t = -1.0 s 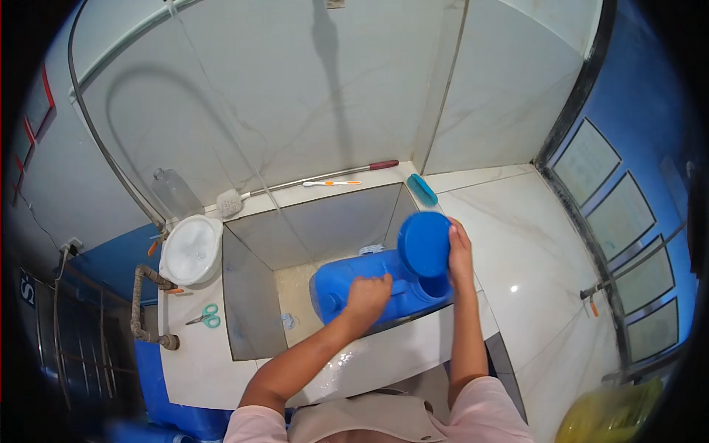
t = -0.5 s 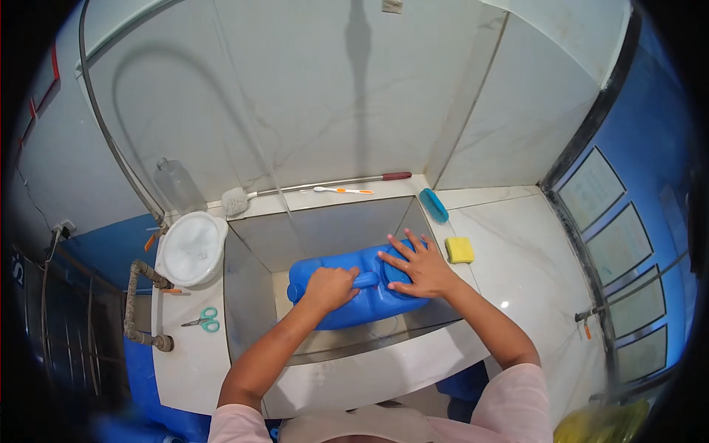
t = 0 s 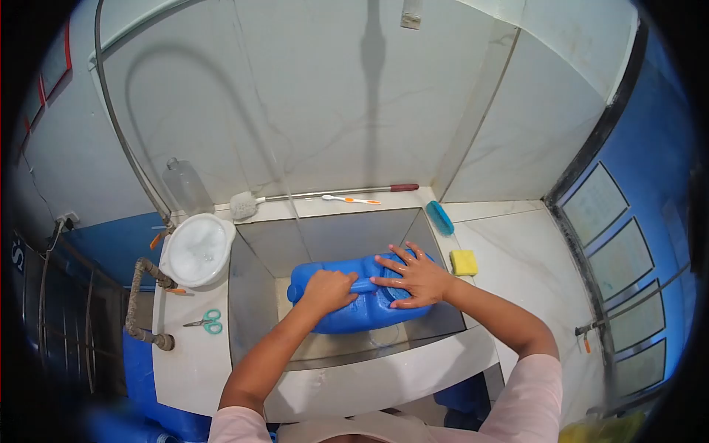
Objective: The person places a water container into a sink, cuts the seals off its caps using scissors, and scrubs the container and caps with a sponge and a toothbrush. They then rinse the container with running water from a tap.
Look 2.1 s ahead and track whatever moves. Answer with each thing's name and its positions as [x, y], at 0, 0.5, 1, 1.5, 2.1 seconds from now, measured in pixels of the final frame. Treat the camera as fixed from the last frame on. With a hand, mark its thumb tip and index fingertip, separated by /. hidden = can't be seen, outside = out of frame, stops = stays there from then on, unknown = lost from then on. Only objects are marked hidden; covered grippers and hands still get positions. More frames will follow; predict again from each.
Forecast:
blue plastic water container: [360, 297] [341, 307] [305, 293] [321, 281] [332, 300]
large round blue cap: [405, 278] [377, 275] [272, 240] [342, 237] [371, 265]
left hand: [354, 297]/[348, 285] [339, 317]/[328, 305] [271, 284]/[261, 278] [308, 249]/[299, 235] [330, 296]/[326, 290]
right hand: [393, 302]/[374, 275] [329, 219]/[330, 219] [290, 210]/[288, 216] [285, 202]/[284, 212] [344, 285]/[341, 258]

